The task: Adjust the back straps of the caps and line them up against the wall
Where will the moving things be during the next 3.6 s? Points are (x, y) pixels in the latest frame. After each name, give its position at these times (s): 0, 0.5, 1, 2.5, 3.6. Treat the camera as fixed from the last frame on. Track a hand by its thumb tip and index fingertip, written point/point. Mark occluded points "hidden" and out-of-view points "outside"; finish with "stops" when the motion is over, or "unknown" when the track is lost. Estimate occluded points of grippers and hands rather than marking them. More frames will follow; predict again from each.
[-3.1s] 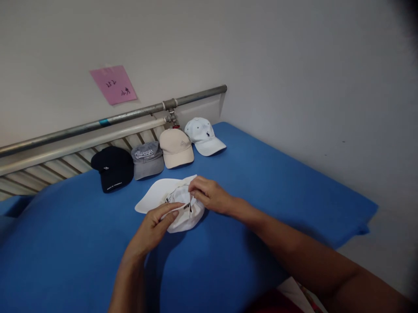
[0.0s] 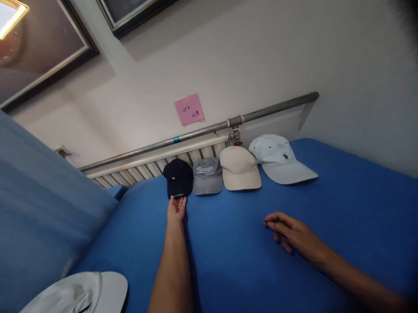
dark navy cap: (178, 177) (171, 184) (266, 242) (271, 256) (270, 256)
left hand: (173, 194)/(176, 193) (170, 207)/(170, 203) (212, 224)/(208, 211) (264, 264)/(267, 250) (266, 269)/(263, 251)
right hand: (265, 219)/(264, 223) (267, 223)/(265, 227) (299, 238)/(299, 247) (279, 259)/(269, 256) (287, 253)/(276, 248)

